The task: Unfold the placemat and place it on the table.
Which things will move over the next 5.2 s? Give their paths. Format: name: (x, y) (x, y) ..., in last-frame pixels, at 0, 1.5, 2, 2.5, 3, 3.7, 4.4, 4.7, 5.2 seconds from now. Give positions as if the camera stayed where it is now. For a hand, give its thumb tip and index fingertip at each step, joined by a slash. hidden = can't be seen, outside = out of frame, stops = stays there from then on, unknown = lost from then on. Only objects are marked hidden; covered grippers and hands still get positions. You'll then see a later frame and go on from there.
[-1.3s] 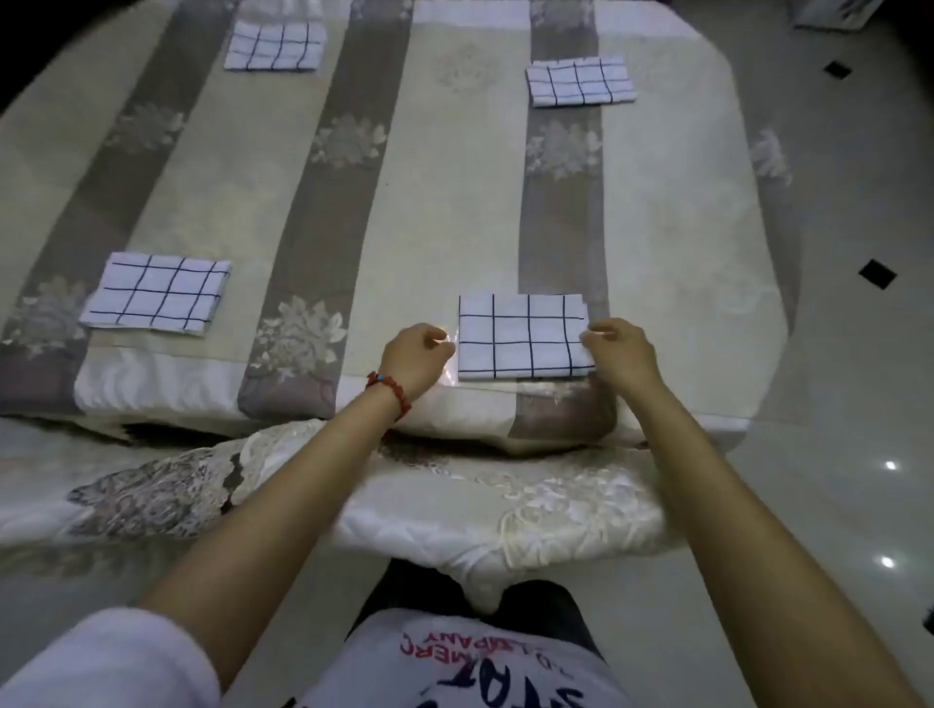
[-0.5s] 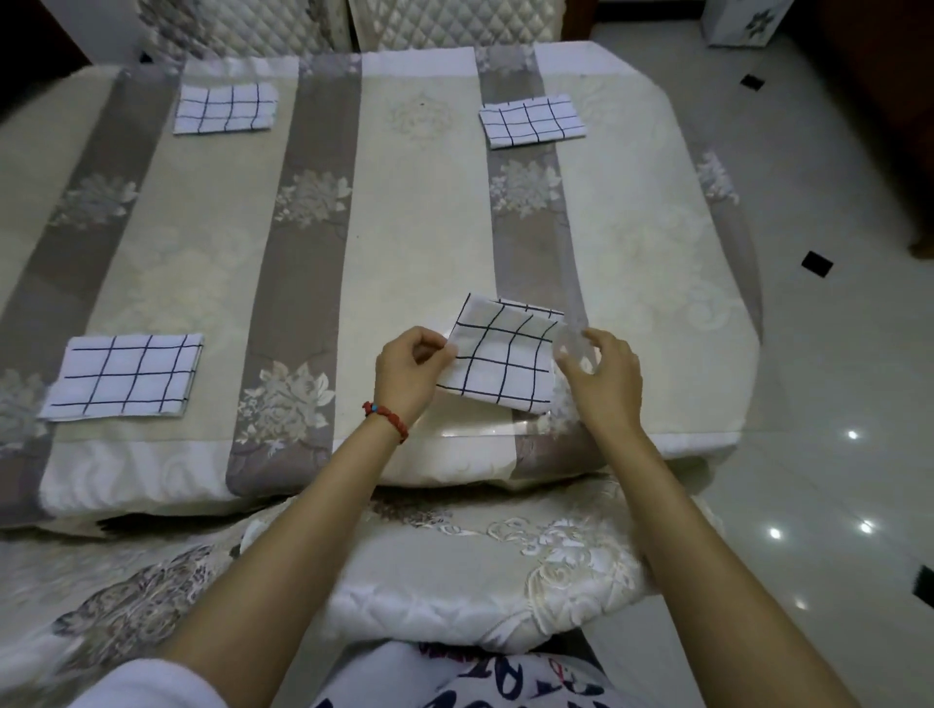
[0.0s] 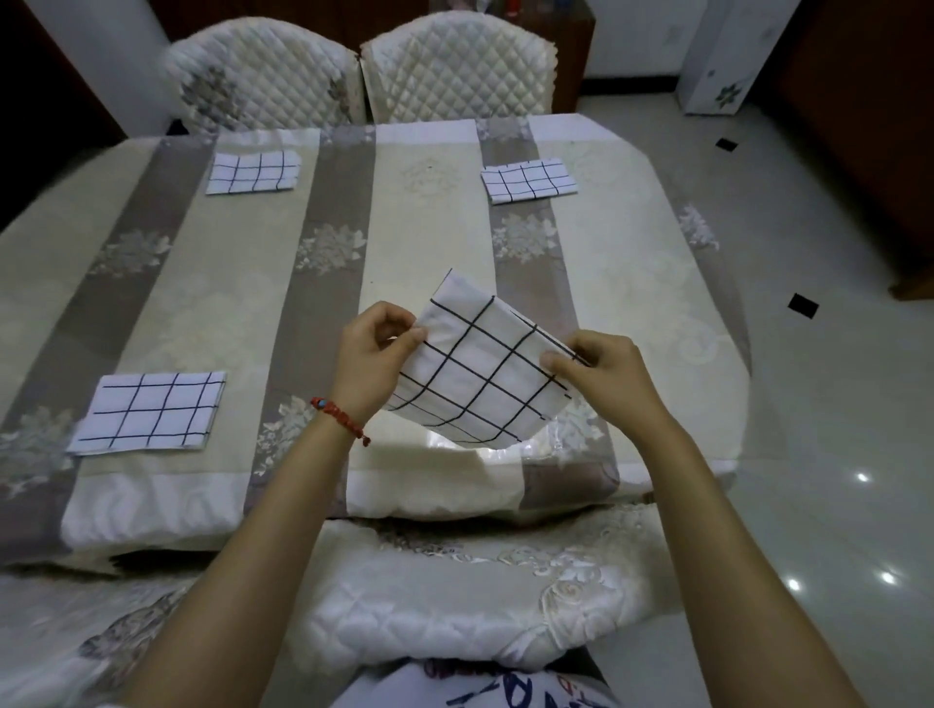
white grid-patterned placemat: (479, 365) (506, 400) (483, 382) (496, 464) (507, 354) (479, 176) (486, 329) (485, 338) (486, 341)
left hand: (423, 329)/(416, 329) (500, 316)/(503, 323) (423, 268)/(403, 250) (509, 332)/(514, 353) (417, 260)/(420, 266) (306, 132)/(305, 131) (371, 400)/(376, 403) (338, 396)/(348, 383) (356, 402)/(363, 409)
right hand: (541, 355)/(545, 366) (529, 344)/(539, 338) (565, 344)/(590, 369) (498, 364)/(526, 376) (582, 254)/(595, 268) (677, 146)/(677, 155) (643, 403)/(625, 390) (658, 399)/(642, 387) (627, 381)/(633, 391)

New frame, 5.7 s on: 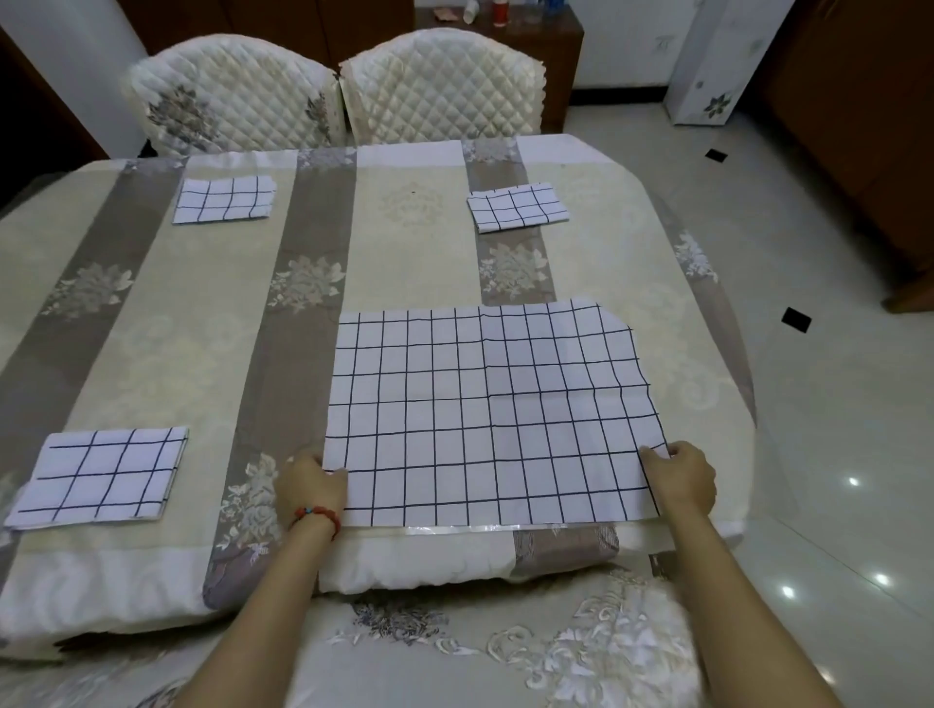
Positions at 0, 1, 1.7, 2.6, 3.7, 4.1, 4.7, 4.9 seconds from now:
left hand: (340, 470)/(333, 480) (498, 426)/(487, 393) (497, 427)/(476, 399) (440, 335)/(410, 310) (286, 427)/(282, 410) (76, 469)/(50, 445) (58, 486)/(42, 488) (33, 481)/(29, 475)
right hand: (647, 448)/(656, 457) (605, 304)/(612, 310) (577, 353)/(598, 332) (523, 396)/(533, 365) (385, 420)/(388, 399) (180, 460)/(194, 433) (163, 471)/(165, 441) (142, 449)/(128, 421)

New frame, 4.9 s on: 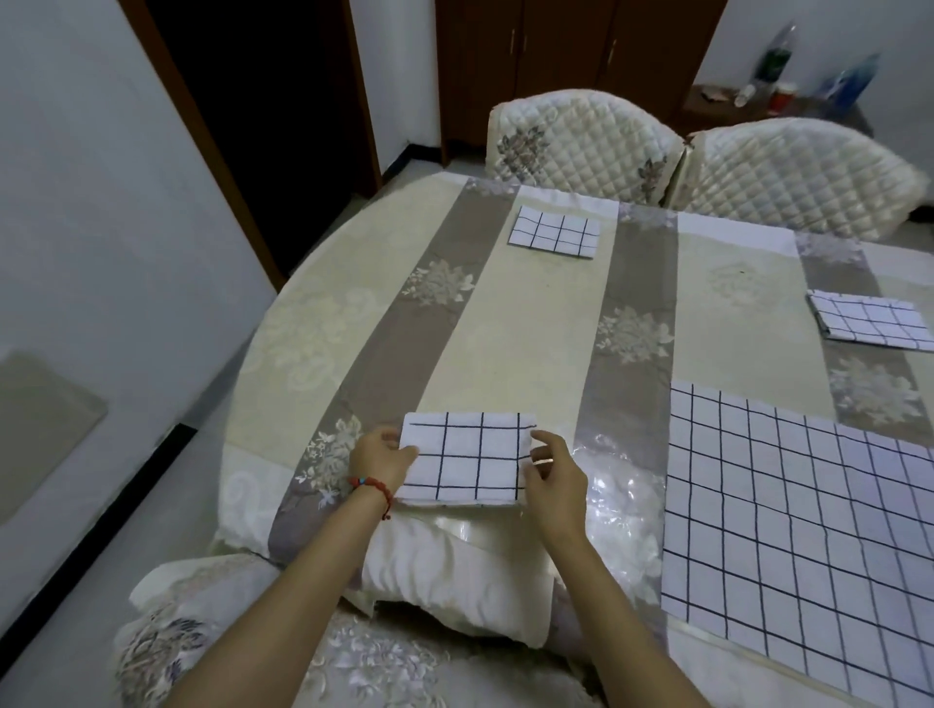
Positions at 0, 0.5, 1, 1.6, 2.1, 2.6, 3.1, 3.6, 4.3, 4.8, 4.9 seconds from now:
white grid-patterned placemat: (464, 458) (540, 494) (522, 442) (606, 470) (571, 452) (627, 481) (648, 501) (630, 498) (512, 408) (406, 376) (365, 370)
left hand: (415, 448)/(405, 439) (532, 416)/(531, 404) (459, 350)/(462, 352) (565, 371)/(570, 412) (463, 378)/(462, 399) (555, 368)/(545, 327) (634, 356)/(647, 372) (606, 346)/(621, 350) (341, 246)/(350, 250) (134, 171)/(149, 181) (104, 170)/(121, 179)
right hand: (532, 462)/(526, 430) (539, 414)/(528, 401) (604, 420)/(609, 433) (561, 402)/(605, 422) (627, 378)/(658, 415) (631, 350)/(653, 388) (641, 356)/(661, 383) (617, 351)/(646, 378) (729, 316)/(707, 303) (698, 239)/(698, 247) (675, 242)/(670, 250)

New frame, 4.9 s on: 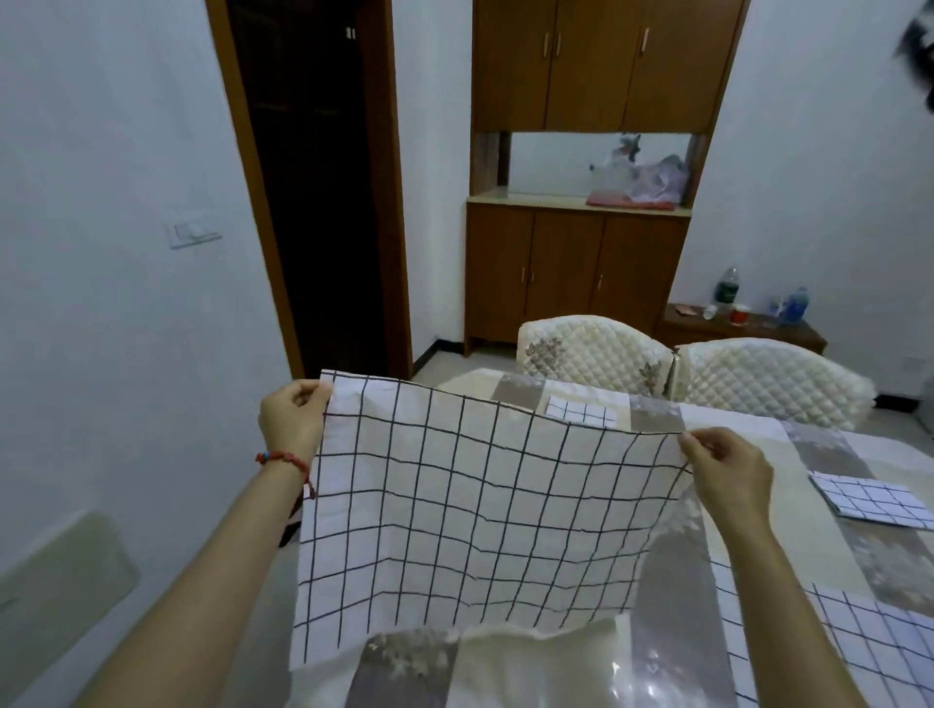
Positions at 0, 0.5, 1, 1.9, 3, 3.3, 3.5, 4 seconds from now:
white grid-patterned placemat: (479, 518) (483, 520) (531, 581) (526, 634) (513, 635) (515, 634) (518, 626) (517, 601)
left hand: (327, 382)/(328, 386) (367, 390)/(367, 393) (428, 445)/(425, 451) (498, 574)/(487, 557) (516, 604)/(510, 583) (454, 556)/(434, 529) (418, 556)/(389, 548) (423, 522)/(406, 524)
right hand: (683, 433)/(680, 437) (695, 459)/(692, 464) (700, 515)/(698, 520) (563, 570)/(585, 556) (670, 686)/(669, 706) (668, 659)/(678, 675) (665, 660)/(666, 679) (665, 648)/(665, 664)

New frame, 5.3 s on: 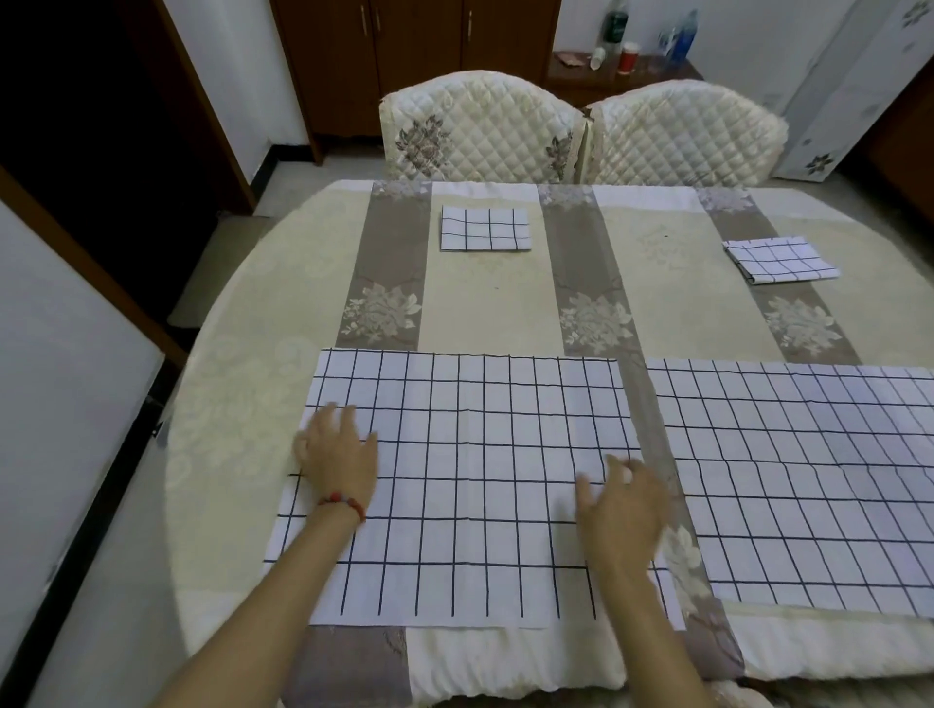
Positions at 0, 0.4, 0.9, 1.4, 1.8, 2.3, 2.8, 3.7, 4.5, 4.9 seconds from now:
left hand: (372, 431)/(351, 408) (446, 458)/(429, 428) (443, 460)/(428, 437) (442, 456)/(421, 428) (338, 465)/(306, 432) (50, 543)/(104, 510) outside outside (132, 204)/(138, 217) (202, 173)/(202, 185)
right hand: (586, 473)/(609, 466) (564, 504)/(586, 469) (466, 440)/(462, 410) (464, 461)/(467, 434) (462, 457)/(469, 429) (300, 488)/(314, 457) (11, 575)/(30, 556) (103, 366)/(114, 380) (240, 270)/(227, 270) (296, 185)/(301, 194)

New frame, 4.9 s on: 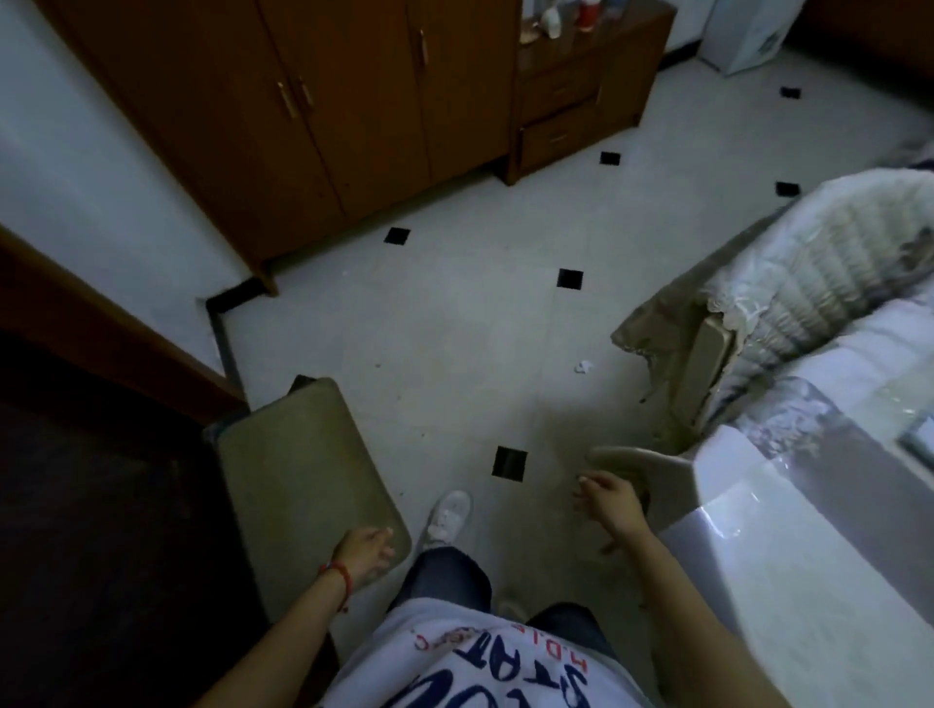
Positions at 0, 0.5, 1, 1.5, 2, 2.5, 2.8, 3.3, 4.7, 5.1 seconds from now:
white grid-patterned placemat: (921, 435) (921, 435) (921, 435) (921, 435) outside outside outside outside outside outside
left hand: (388, 530)/(393, 543) (528, 327)/(530, 339) (795, 391)/(807, 404) outside outside outside outside outside outside outside
right hand: (584, 483)/(578, 481) (660, 448)/(654, 433) (924, 528)/(928, 518) outside outside outside outside outside outside outside

